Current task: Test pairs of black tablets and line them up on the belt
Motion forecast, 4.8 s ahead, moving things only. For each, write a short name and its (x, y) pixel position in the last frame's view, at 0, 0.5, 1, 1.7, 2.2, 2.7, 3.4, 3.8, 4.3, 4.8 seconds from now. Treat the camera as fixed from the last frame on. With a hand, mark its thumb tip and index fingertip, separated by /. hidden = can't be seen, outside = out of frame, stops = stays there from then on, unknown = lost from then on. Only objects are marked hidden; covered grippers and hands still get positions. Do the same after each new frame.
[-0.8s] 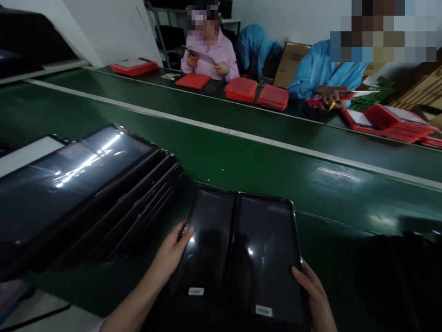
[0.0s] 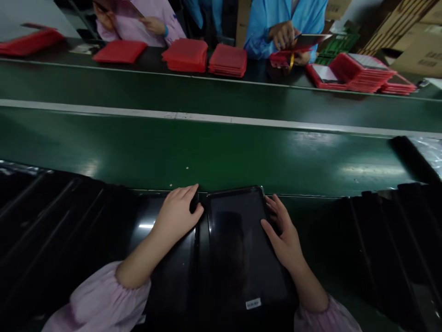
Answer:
black tablet with white label: (164, 256) (164, 253) (153, 256) (171, 235) stops
black tablet with white label: (242, 249) (237, 250) (235, 249) (241, 232) stops
left hand: (198, 199)/(199, 185) (197, 200)/(206, 189) (138, 221)/(142, 203) (137, 228)/(142, 203) (156, 225)/(149, 201) (151, 222)/(136, 195) (156, 266)/(138, 218) (165, 260)/(142, 219) (154, 265)/(136, 220) (163, 276)/(144, 227)
right hand: (262, 217)/(271, 191) (258, 215)/(273, 187) (266, 234)/(275, 205) (264, 227)/(269, 207) (257, 243)/(259, 240) (225, 260)/(230, 272) (242, 309)/(245, 324) (248, 288)/(245, 297) (242, 322)/outside (247, 302)/(235, 308)

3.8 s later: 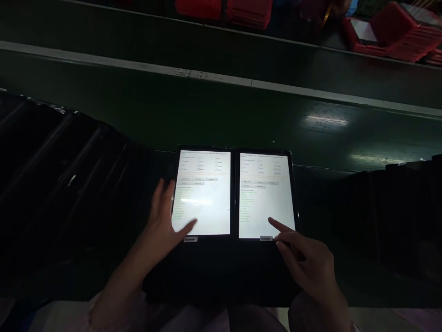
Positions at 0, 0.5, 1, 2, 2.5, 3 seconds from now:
left hand: (193, 215)/(168, 178) (185, 217)/(163, 179) (193, 227)/(172, 185) (174, 219)/(161, 183) stops
right hand: (280, 236)/(275, 243) (275, 259)/(271, 272) (277, 246)/(265, 251) (266, 239)/(259, 252) (268, 238)/(251, 233) (274, 235)/(261, 238)

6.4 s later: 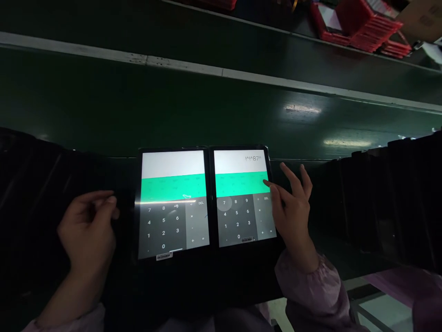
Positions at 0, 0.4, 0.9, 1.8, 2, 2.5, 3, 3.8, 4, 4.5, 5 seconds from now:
left hand: (118, 198)/(109, 194) (142, 170)/(133, 153) (143, 190)/(143, 160) (151, 201)/(151, 162) (148, 199)/(148, 162) (140, 195)/(143, 161) (128, 174)/(124, 153) (139, 169)/(131, 149) (140, 168)/(133, 149) (140, 172)/(134, 147) (148, 168)/(137, 145)
right hand: (268, 187)/(257, 181) (250, 190)/(237, 191) (195, 191)/(192, 191) (182, 201)/(183, 204) (194, 191)/(195, 197) (188, 198)/(185, 195) (236, 174)/(232, 180) (260, 186)/(246, 191) (238, 200)/(228, 202) (254, 193)/(246, 195) (247, 174)/(240, 171)

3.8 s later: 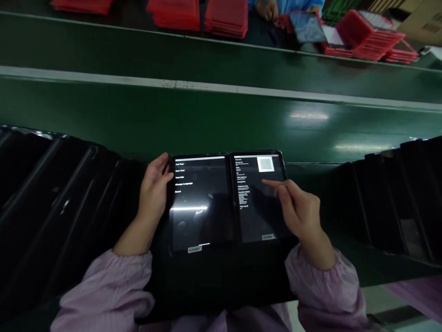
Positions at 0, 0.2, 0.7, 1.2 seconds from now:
right hand: (279, 184)/(265, 190) (259, 197)/(248, 200) (273, 189)/(264, 194) (266, 174)/(257, 173)

